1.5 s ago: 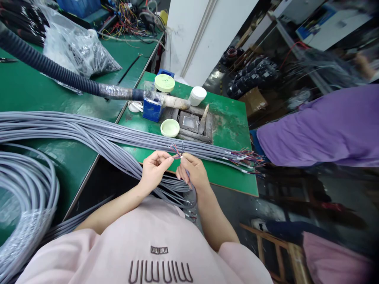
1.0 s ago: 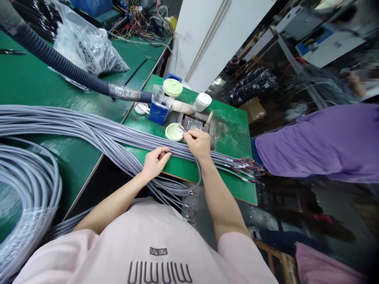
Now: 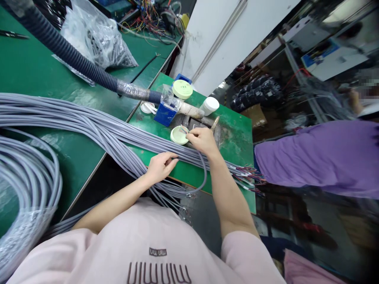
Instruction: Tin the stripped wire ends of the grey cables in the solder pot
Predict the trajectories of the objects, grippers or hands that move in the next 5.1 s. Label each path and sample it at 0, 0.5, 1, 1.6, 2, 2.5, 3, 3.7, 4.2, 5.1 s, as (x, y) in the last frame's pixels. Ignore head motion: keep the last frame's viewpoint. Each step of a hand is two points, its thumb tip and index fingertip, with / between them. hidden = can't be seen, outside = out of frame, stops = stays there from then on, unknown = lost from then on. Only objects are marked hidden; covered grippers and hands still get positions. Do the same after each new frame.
grey cable with stripped wire ends: (205, 172) (212, 176) (210, 189) (210, 192) (208, 185) (212, 171) (210, 168) (216, 222) (227, 195) hidden
left hand: (177, 160)/(179, 158) (182, 154)/(180, 153) (196, 153)/(189, 151) (197, 152)/(187, 151) (198, 154)/(191, 154) (181, 166)/(182, 164) (182, 167)/(183, 164) (187, 163)/(188, 161) (188, 189)/(185, 189) (188, 171)/(183, 173)
right hand: (188, 136)/(189, 143) (202, 139)/(200, 145) (193, 153)/(196, 164) (191, 155)/(193, 165) (199, 148)/(202, 157) (209, 132)/(209, 137) (205, 132)/(204, 137) (247, 210)/(251, 227) (269, 190)/(256, 177) (190, 191)/(183, 186)

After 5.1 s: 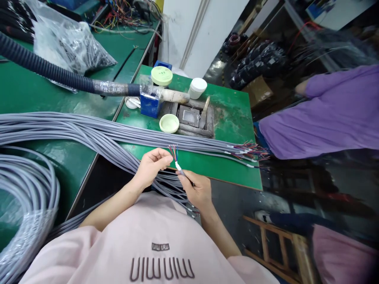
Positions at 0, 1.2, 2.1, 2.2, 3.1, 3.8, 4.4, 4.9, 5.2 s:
grey cable with stripped wire ends: (185, 177) (179, 171) (179, 169) (190, 191) (202, 189) (204, 180) (197, 153) (195, 151) (195, 151)
left hand: (173, 157)/(170, 159) (171, 158)/(173, 151) (173, 154)/(171, 155) (175, 157)/(175, 157) (181, 161)/(176, 160) (173, 149)/(169, 147) (166, 147)/(166, 147) stops
right hand: (181, 176)/(174, 173) (175, 171)/(173, 169) (175, 168)/(171, 170) (175, 166)/(169, 166) (186, 161)/(184, 160) (180, 143)/(182, 145) (177, 120)/(176, 124) (169, 123)/(170, 126) (170, 123)/(170, 124)

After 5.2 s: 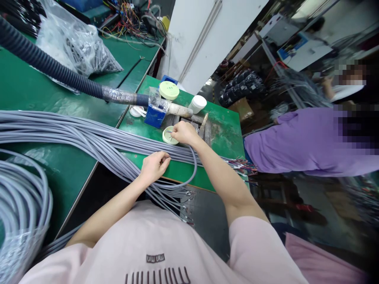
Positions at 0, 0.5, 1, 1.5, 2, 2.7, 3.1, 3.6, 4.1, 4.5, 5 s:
grey cable with stripped wire ends: (195, 163) (196, 163) (201, 162) (199, 162) (198, 162) (204, 181) (201, 188) (201, 172) (193, 170) (204, 201) (203, 207)
right hand: (173, 134)/(173, 135) (176, 133)/(176, 135) (199, 127)/(200, 133) (197, 129)/(195, 132) (196, 129)/(194, 132) (197, 146)/(196, 152) (196, 152)/(195, 156) (188, 163)/(191, 151) (183, 167)/(190, 142) (193, 172)/(193, 141) (196, 179)/(180, 146)

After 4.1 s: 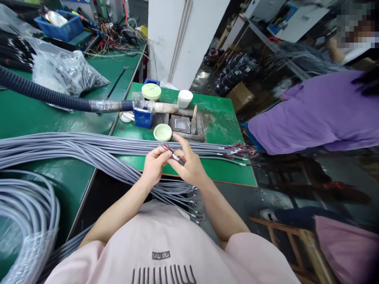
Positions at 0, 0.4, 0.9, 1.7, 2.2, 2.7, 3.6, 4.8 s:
grey cable with stripped wire ends: (179, 161) (191, 187) (190, 192) (192, 182) (195, 164) (195, 159) (198, 160) (193, 160)
left hand: (173, 151)/(169, 155) (169, 150)/(169, 149) (167, 162)/(163, 165) (175, 151)/(172, 151) (172, 147)/(169, 143) (161, 152)/(159, 147) (161, 153)/(161, 148) (162, 154)/(162, 149)
right hand: (171, 159)/(173, 135) (176, 161)/(176, 134) (176, 167)/(165, 140) (176, 157)/(172, 144) (183, 133)/(180, 129) (188, 125)/(187, 123) (187, 125)/(185, 123) (177, 127)/(174, 125)

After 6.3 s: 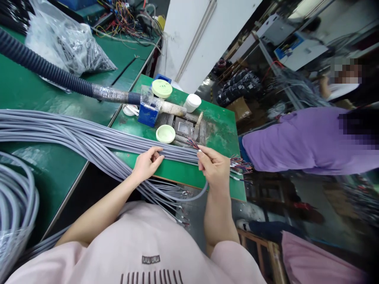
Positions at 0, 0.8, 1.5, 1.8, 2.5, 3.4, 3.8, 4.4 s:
grey cable with stripped wire ends: (205, 189) (201, 206) (197, 205) (196, 204) (194, 202) (193, 203) (190, 201) (190, 197)
left hand: (162, 157)/(163, 151) (172, 163)/(171, 158) (173, 162)/(171, 161) (174, 167)/(173, 168) (182, 156)/(176, 162) (182, 158)/(179, 160) (183, 162)/(180, 164) (184, 175)/(184, 166)
right hand: (198, 152)/(193, 146) (191, 170)/(188, 160) (185, 172)/(183, 161) (186, 168)/(185, 156) (183, 170)/(182, 158) (185, 171)/(183, 152) (187, 166)/(186, 150) (191, 172)/(190, 155)

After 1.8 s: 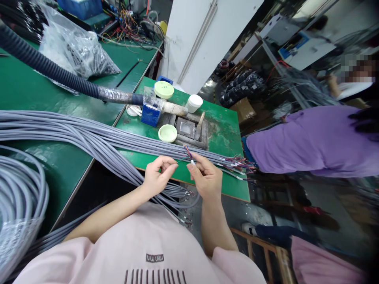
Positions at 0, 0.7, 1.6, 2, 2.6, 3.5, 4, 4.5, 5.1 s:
grey cable with stripped wire ends: (197, 199) (194, 196) (194, 198) (191, 196) (192, 193) (184, 195) (182, 198) (215, 152) (200, 139)
left hand: (176, 163)/(174, 165) (183, 153)/(177, 159) (183, 154)/(180, 157) (184, 158)/(181, 161) (185, 171)/(185, 162) (189, 178)/(187, 181) (175, 161)/(179, 165) (149, 153)/(154, 151) (146, 149)/(149, 148)
right hand: (187, 164)/(186, 153) (184, 166)/(183, 155) (186, 167)/(184, 149) (187, 163)/(187, 147) (192, 168)/(191, 152) (189, 166)/(185, 169) (183, 176)/(173, 169) (195, 128)/(188, 126) (176, 122)/(173, 124)

